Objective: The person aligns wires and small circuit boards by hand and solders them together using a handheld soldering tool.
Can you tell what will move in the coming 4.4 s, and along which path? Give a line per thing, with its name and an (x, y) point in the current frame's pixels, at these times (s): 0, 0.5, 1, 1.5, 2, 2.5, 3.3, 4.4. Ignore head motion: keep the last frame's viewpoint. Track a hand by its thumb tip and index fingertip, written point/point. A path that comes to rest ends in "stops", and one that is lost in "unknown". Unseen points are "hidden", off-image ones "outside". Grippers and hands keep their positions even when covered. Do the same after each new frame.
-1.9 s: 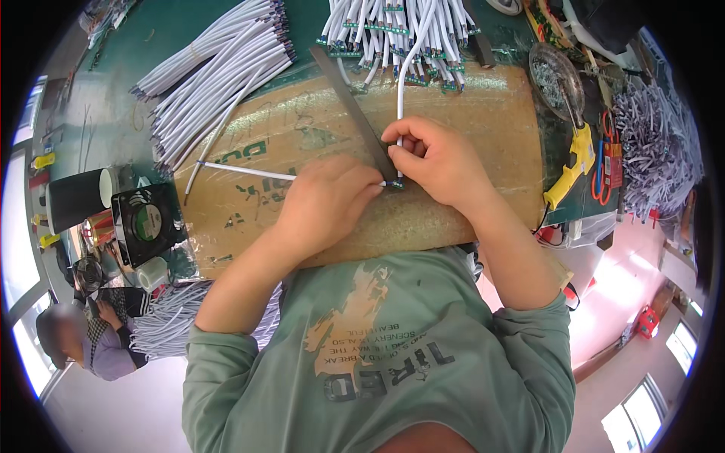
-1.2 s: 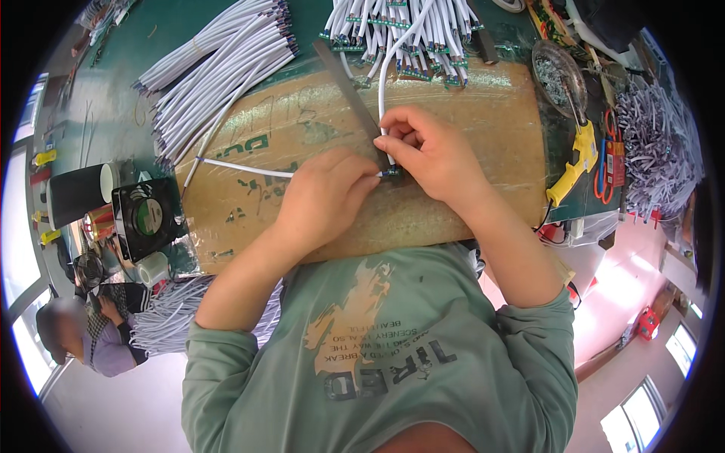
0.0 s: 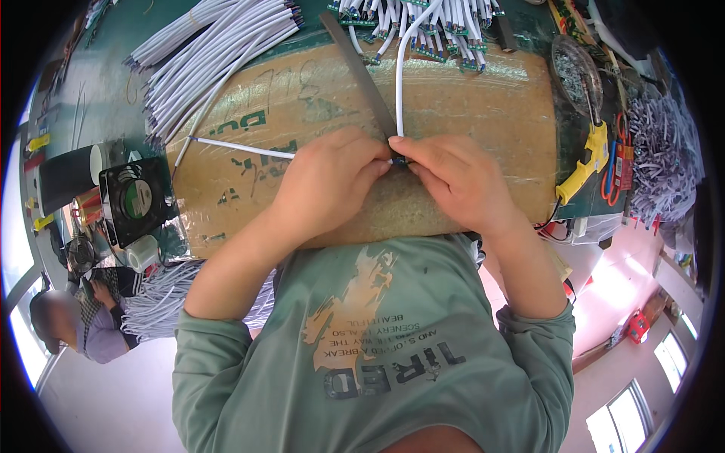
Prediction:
yellow soldering gun: (594, 149) (594, 149) (594, 149) (594, 149) (594, 149) (596, 147) (589, 205) (514, 238)
short white cable: (283, 155) (288, 151) (288, 146) (291, 135) (295, 141) (297, 123) stops
right hand: (423, 169)/(393, 143) (422, 167)/(396, 142) (419, 166)/(399, 139) (419, 163)/(405, 135) (461, 172)/(459, 138) (578, 156)/(596, 172) (571, 239)/(565, 206) (496, 270)/(493, 244)

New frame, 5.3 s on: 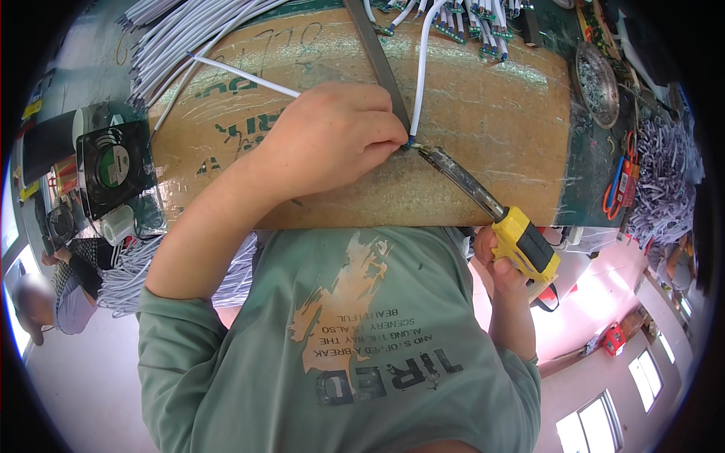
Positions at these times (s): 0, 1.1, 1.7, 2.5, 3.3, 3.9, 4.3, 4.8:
yellow soldering gun: (519, 238) (519, 238) (527, 239) (562, 130) (496, 155) (528, 179) (514, 196) (514, 191)
short white cable: (291, 93) (293, 91) (297, 110) (307, 145) (264, 134) (268, 127) stops
long white cable with small circuit board: (424, 43) (424, 43) (424, 43) (458, 116) (447, 177) (478, 164) (472, 176) (473, 176)
right hand: (496, 268)/(489, 240) (501, 270)/(488, 236) (507, 273)/(491, 225) (462, 167)/(474, 81) (450, 207)/(455, 128) (475, 236)/(480, 156) (478, 238)/(477, 225) (472, 238)/(478, 195)

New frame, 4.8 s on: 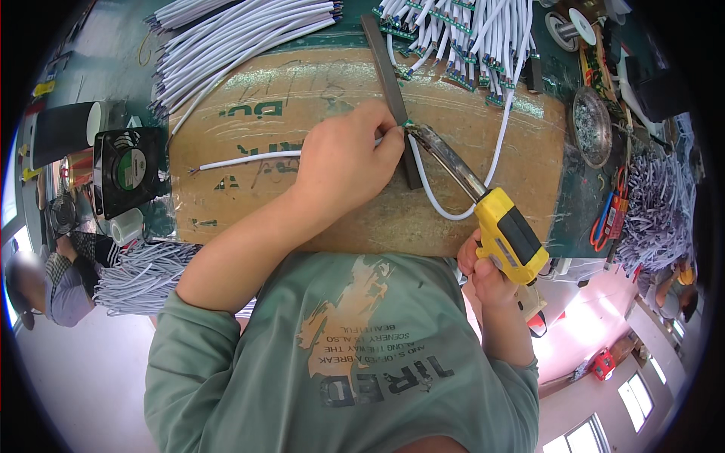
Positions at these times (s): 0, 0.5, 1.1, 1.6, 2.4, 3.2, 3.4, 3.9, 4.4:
yellow soldering gun: (505, 229) (506, 227) (508, 228) (509, 227) (524, 225) (531, 221) (556, 218) (598, 192) (582, 197)
short white cable: (292, 154) (293, 153) (292, 153) (292, 153) (292, 154) (290, 154) (283, 157) (292, 160) (346, 173)
long white cable with small circuit board: (470, 212) (471, 210) (472, 210) (472, 209) (471, 208) (469, 204) (460, 203) (471, 200) (474, 165)
right hand: (466, 268)/(473, 228) (471, 266)/(474, 222) (480, 268)/(476, 214) (477, 266)/(475, 222) (498, 266)/(488, 208) (507, 260)/(494, 203) (555, 243)/(526, 195) (592, 202)/(580, 193) (566, 226)/(570, 218)

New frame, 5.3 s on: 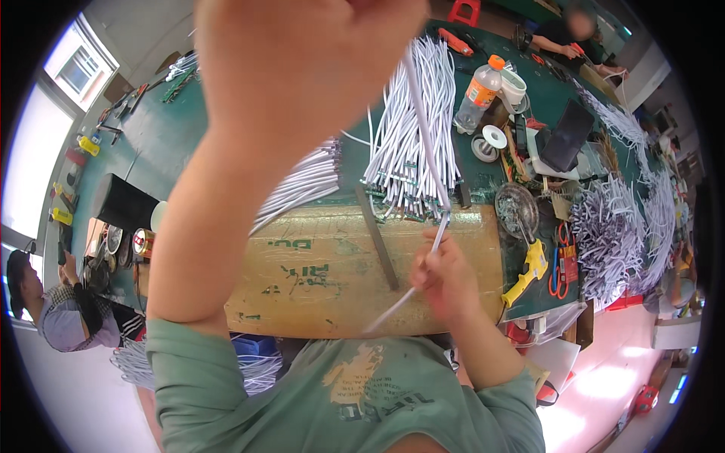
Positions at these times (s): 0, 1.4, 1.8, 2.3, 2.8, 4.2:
short white cable: (413, 290) (453, 264) (458, 263) (456, 268) (453, 270) (455, 279)
long white cable with small circuit board: (417, 102) (391, 202) (394, 203) (391, 212) stops
short white cable: hidden hidden (261, 229) (308, 274) (309, 285) (315, 287)
left hand: outside (349, 168)/(347, 156) (327, 205)/(331, 195) (364, 282)/(369, 271) (368, 280)/(368, 274) (378, 282)/(378, 274)
right hand: (435, 248)/(419, 239) (435, 272)/(435, 263) (410, 279)/(411, 268) (404, 280)/(401, 270) stops

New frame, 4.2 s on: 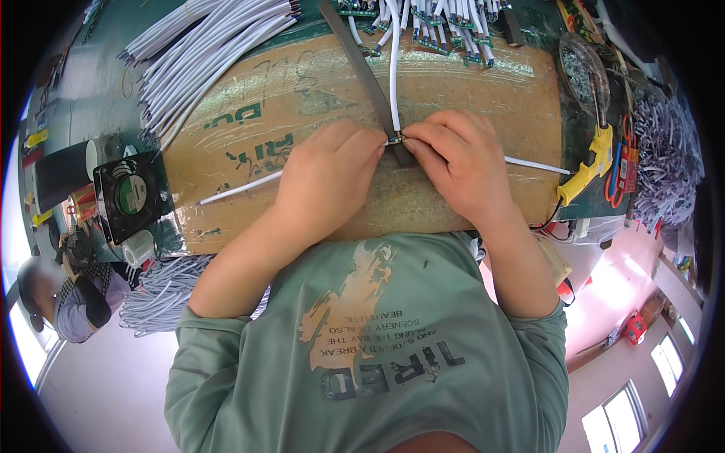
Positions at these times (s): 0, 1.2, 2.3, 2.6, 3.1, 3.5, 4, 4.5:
yellow soldering gun: (599, 153) (599, 153) (620, 166) (625, 201) (519, 236) (518, 229) (518, 230) (521, 223)
right hand: (414, 146)/(414, 135) (413, 146)/(413, 133) (597, 179)/(611, 184) (596, 223)/(598, 180) (487, 263)/(489, 242) (486, 257)/(488, 235) (486, 258)/(488, 233) (497, 257)/(492, 217)

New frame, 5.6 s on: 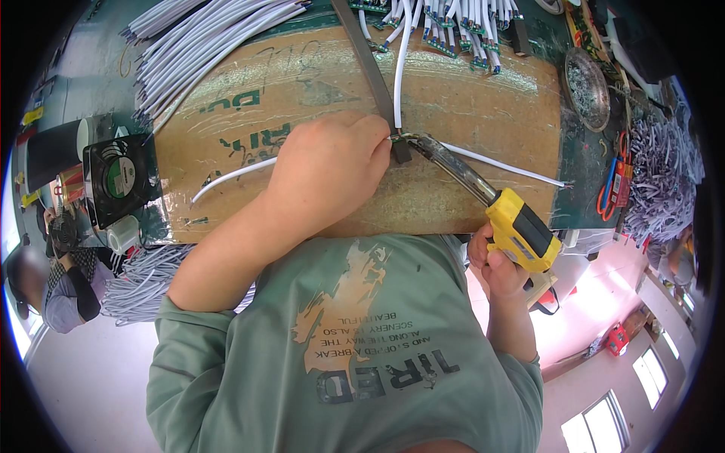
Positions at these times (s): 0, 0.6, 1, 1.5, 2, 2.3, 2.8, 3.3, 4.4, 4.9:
yellow soldering gun: (518, 225) (520, 225) (593, 197) (606, 162) (599, 167) stops
short white cable: (495, 164) (495, 164) (495, 164) (495, 164) (490, 168) (517, 173) hidden hidden hidden hidden
long white cable with small circuit board: (406, 40) (406, 40) (406, 40) (406, 40) (413, 25) outside (491, 127) (597, 247) hidden hidden
short white cable: (272, 162) (271, 162) (268, 163) (269, 164) (244, 155) (174, 168) (542, 108) hidden hidden hidden
left hand: (384, 143)/(379, 138) (382, 143)/(379, 137) (378, 145)/(374, 139) (378, 145)/(375, 134) (364, 131)/(368, 115) (347, 108)/(346, 80) (522, 236)/(631, 263) (468, 228)/(529, 155) (400, 241)/(417, 218) (349, 210)/(353, 189)
right hand: (490, 259)/(485, 223) (496, 260)/(488, 212) (584, 217)/(560, 182) (607, 177)/(589, 169) (592, 195)/(599, 189) (569, 208)/(604, 176) (346, 182)/outside (637, 358)/(624, 338) unknown

